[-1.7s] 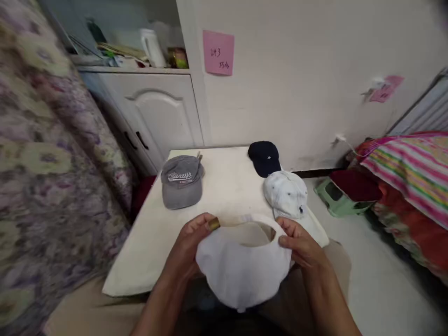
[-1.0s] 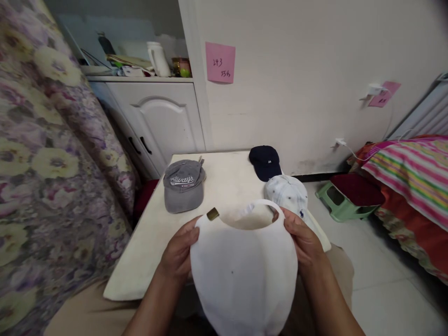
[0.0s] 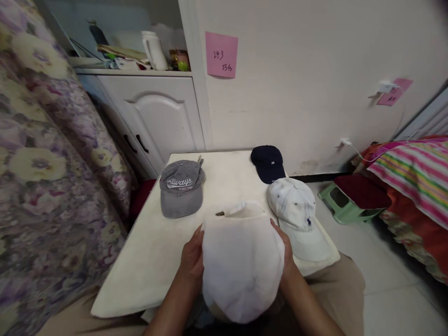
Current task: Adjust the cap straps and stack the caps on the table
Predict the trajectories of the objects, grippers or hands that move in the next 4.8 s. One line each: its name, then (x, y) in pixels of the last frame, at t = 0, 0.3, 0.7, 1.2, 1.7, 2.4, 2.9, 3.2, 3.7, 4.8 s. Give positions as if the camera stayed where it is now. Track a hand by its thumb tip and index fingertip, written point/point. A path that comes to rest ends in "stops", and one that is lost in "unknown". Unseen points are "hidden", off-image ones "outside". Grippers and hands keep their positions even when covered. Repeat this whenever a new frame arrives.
white CK logo cap: (242, 264) (238, 263) (233, 256) (234, 255) (235, 255) (238, 255) (237, 261) (229, 253) (176, 150) (176, 188)
left hand: (208, 234)/(210, 227) (210, 224)/(217, 216) (212, 225)/(217, 217) (212, 228)/(217, 225) (210, 226)/(218, 222) (209, 244)/(219, 239) (223, 292)/(227, 263) (208, 283)/(215, 253) (164, 172)/(162, 161) (162, 207)/(159, 198)
right hand: (269, 221)/(254, 224) (272, 225)/(257, 226) (262, 216)/(250, 219) (256, 223)/(248, 223) (256, 222)/(248, 223) (256, 222)/(247, 223) (258, 220)/(248, 219) (260, 220)/(252, 219) (256, 224)/(252, 222) (254, 226)/(250, 224)

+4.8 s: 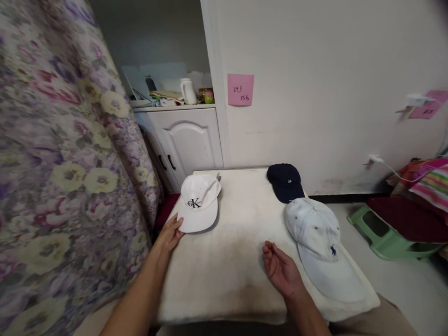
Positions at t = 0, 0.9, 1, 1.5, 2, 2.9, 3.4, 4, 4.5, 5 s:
pale blue polo cap: (321, 244) (321, 244) (321, 244) (321, 244) (321, 244) (321, 244) (321, 244) (301, 232) (256, 245) (261, 272)
left hand: (186, 219)/(184, 211) (186, 221)/(181, 214) (185, 221)/(178, 214) (190, 221)/(179, 213) (208, 225)/(198, 209) (250, 257)/(245, 243) (304, 246)/(303, 240) (286, 234)/(290, 229) (241, 234)/(249, 231) (239, 248)/(247, 248)
right hand: (272, 247)/(268, 244) (270, 249)/(267, 246) (270, 249)/(267, 246) (270, 250)/(267, 247) (271, 249)/(268, 246) (282, 261)/(278, 260) (299, 266)/(296, 276) (284, 271)/(284, 280) (286, 271)/(283, 278) (287, 259)/(283, 254)

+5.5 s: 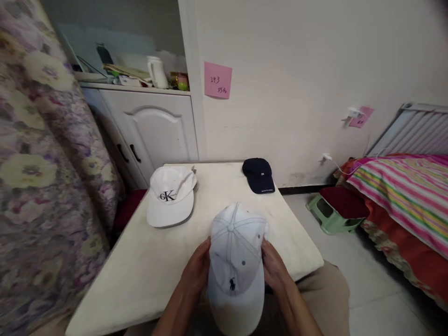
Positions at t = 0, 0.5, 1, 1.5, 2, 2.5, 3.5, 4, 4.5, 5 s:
pale blue polo cap: (237, 264) (231, 227) (236, 292) (240, 303) (249, 305) (246, 307) (244, 304) (246, 306) (244, 310) (238, 313)
left hand: (215, 242)/(221, 237) (200, 198)/(204, 202) (203, 273)/(203, 273) (224, 290)/(220, 290) (243, 280)/(240, 283) (234, 264)/(238, 251) (231, 259)/(236, 253) (236, 274)/(237, 272) (242, 279)/(244, 287) (239, 274)/(238, 286)
right hand: (259, 236)/(247, 235) (269, 220)/(260, 211) (268, 269)/(271, 269) (275, 292)/(263, 283) (259, 276)/(251, 264) (249, 276)/(238, 270) (252, 258)/(246, 259) (252, 263)/(247, 259) (245, 267)/(246, 273) (241, 286)/(232, 278)

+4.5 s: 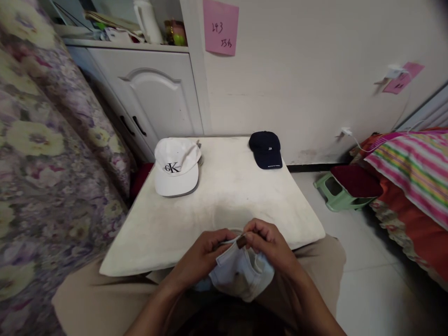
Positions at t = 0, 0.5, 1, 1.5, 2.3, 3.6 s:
pale blue polo cap: (242, 269) (236, 271) (239, 267) (234, 268) (236, 268) (240, 257)
left hand: (239, 244)/(242, 251) (238, 240)/(237, 249) (233, 238)/(237, 245) (232, 243)/(232, 248) (236, 252)/(232, 254) (224, 279)/(224, 276)
right hand: (244, 234)/(244, 239) (239, 250)/(230, 243) (255, 230)/(253, 234) (244, 239)/(244, 237) (241, 249)/(240, 247) (261, 226)/(262, 229)

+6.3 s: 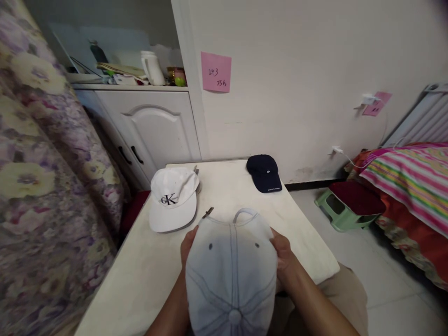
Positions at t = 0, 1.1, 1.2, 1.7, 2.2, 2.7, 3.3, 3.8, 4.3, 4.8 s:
pale blue polo cap: (232, 278) (235, 256) (234, 256) (235, 255) (235, 253) (229, 250) (231, 248) (235, 242) (236, 238) (237, 237)
left hand: (207, 228)/(217, 244) (214, 231)/(217, 227) (215, 231)/(217, 227) (212, 228)/(217, 225) (215, 232)/(221, 229) (212, 231)/(218, 224) (212, 230)/(218, 222) (214, 247)/(220, 240) (224, 271)/(221, 249) (225, 272)/(220, 243)
right hand: (264, 242)/(254, 229) (251, 217)/(245, 217) (253, 216)/(246, 217) (252, 221)/(247, 220) (254, 217)/(248, 218) (251, 227)/(248, 223) (251, 223)/(246, 221) (253, 222)/(249, 220) (257, 219)/(252, 216) (258, 217)/(256, 215)

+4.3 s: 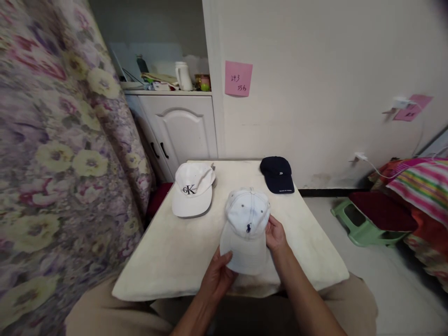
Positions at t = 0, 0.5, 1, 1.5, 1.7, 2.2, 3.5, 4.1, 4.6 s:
pale blue polo cap: (246, 229) (247, 228) (239, 239) (235, 246) (218, 212) (187, 176) hidden (195, 188) (195, 188)
left hand: (233, 253)/(232, 235) (234, 254)/(231, 230) (211, 262)/(215, 250) (198, 265)/(197, 265) (181, 229)/(188, 221) (171, 193)/(171, 179) unknown
right hand: (266, 214)/(262, 212) (268, 213)/(266, 211) (270, 212)/(267, 210) (273, 209)/(264, 209) (273, 210)/(263, 208) (268, 211)/(263, 210) (262, 215)/(263, 211) stops

